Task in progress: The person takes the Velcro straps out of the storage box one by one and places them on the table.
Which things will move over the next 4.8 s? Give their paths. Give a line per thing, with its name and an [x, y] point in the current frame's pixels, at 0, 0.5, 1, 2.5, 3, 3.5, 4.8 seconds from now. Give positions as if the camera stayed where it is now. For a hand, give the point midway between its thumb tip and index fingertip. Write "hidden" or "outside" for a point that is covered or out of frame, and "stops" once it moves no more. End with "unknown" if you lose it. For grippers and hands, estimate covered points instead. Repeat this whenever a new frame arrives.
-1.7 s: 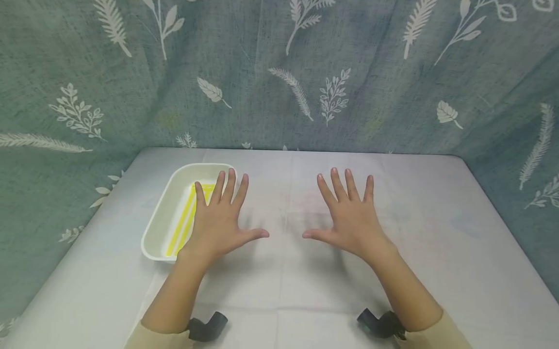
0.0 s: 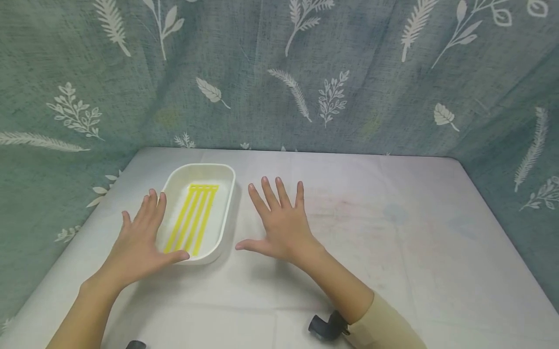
white plastic storage box: [189, 212] [189, 212] [189, 210] [200, 212] [208, 211] [219, 211] [253, 210]
yellow Velcro strap: [180, 219] [180, 219] [180, 218] [190, 219] [198, 220] [209, 218] [241, 216]
yellow Velcro strap: [188, 219] [188, 219] [187, 218] [198, 219] [206, 220] [217, 218] [249, 216]
left hand: [167, 225] [148, 226] [143, 221] [157, 222] [168, 221] [180, 220] [216, 218]

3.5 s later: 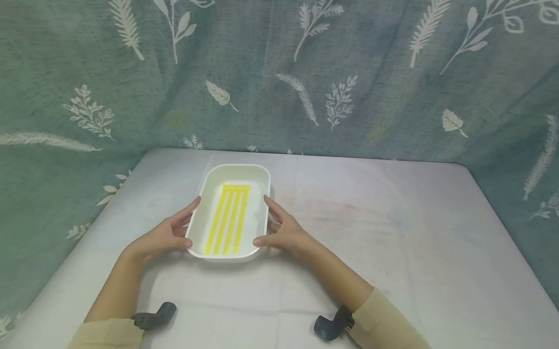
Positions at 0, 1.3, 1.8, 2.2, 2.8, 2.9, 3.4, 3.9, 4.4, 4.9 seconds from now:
white plastic storage box: [229, 212] [263, 212] [273, 212] [280, 212] [296, 214] [298, 214] [310, 217] [316, 221] [320, 224] [325, 226]
yellow Velcro strap: [217, 219] [248, 218] [256, 218] [262, 218] [276, 219] [278, 219] [288, 221] [293, 224] [296, 227] [300, 230]
yellow Velcro strap: [224, 219] [255, 218] [264, 218] [270, 218] [284, 220] [286, 219] [296, 222] [301, 225] [304, 228] [308, 230]
left hand: [188, 220] [223, 219] [232, 219] [239, 219] [254, 220] [257, 220] [268, 222] [273, 226] [274, 227] [280, 230]
right hand: [249, 217] [283, 220] [292, 220] [300, 221] [316, 223] [319, 224] [330, 227] [337, 232] [341, 235] [346, 237]

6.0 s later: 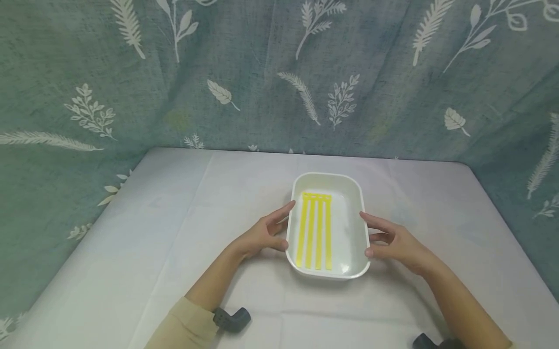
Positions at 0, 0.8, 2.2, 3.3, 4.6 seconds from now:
right hand: [351, 232] [353, 203] [296, 186] [295, 202] [290, 193]

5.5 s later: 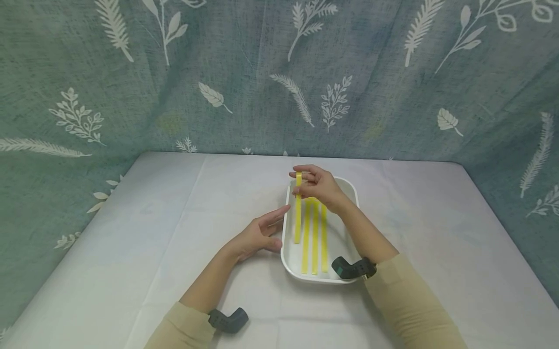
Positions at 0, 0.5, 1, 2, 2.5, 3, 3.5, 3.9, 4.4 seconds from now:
yellow Velcro strap: [298, 207] [305, 191] [310, 186] [350, 175] [377, 185] [383, 206] [381, 227] [378, 229] [375, 230]
right hand: [284, 178] [291, 173] [297, 169] [338, 157] [361, 168] [366, 190] [363, 210] [362, 214] [357, 216]

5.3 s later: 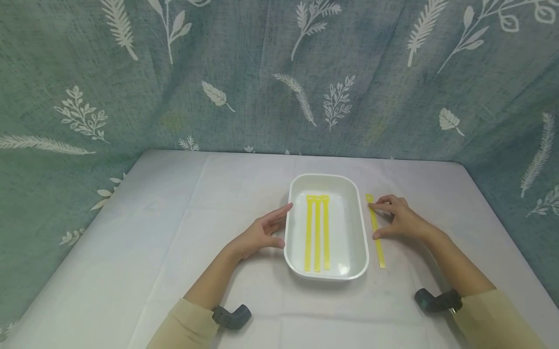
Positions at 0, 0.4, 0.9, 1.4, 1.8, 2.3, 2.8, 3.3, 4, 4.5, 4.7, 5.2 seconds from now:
right hand: [360, 221] [359, 218] [360, 209] [359, 196] [354, 187] [341, 182] [311, 187] [302, 198] [296, 204] [293, 207] stops

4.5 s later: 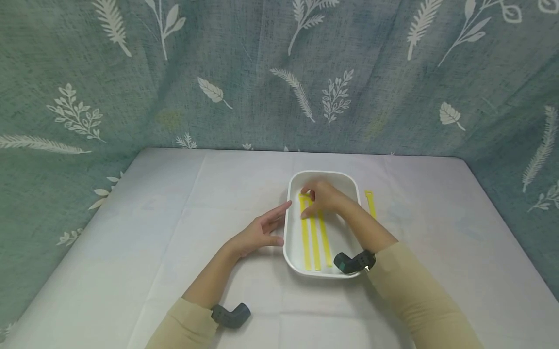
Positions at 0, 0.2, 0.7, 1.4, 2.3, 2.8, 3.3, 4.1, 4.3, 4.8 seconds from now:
yellow Velcro strap: [305, 231] [304, 231] [302, 228] [299, 214] [307, 198] [309, 191] [323, 183] [362, 180] [373, 183] [389, 202]
right hand: [291, 204] [290, 205] [289, 203] [286, 187] [290, 175] [295, 173] [308, 164] [348, 159] [358, 163] [375, 184]

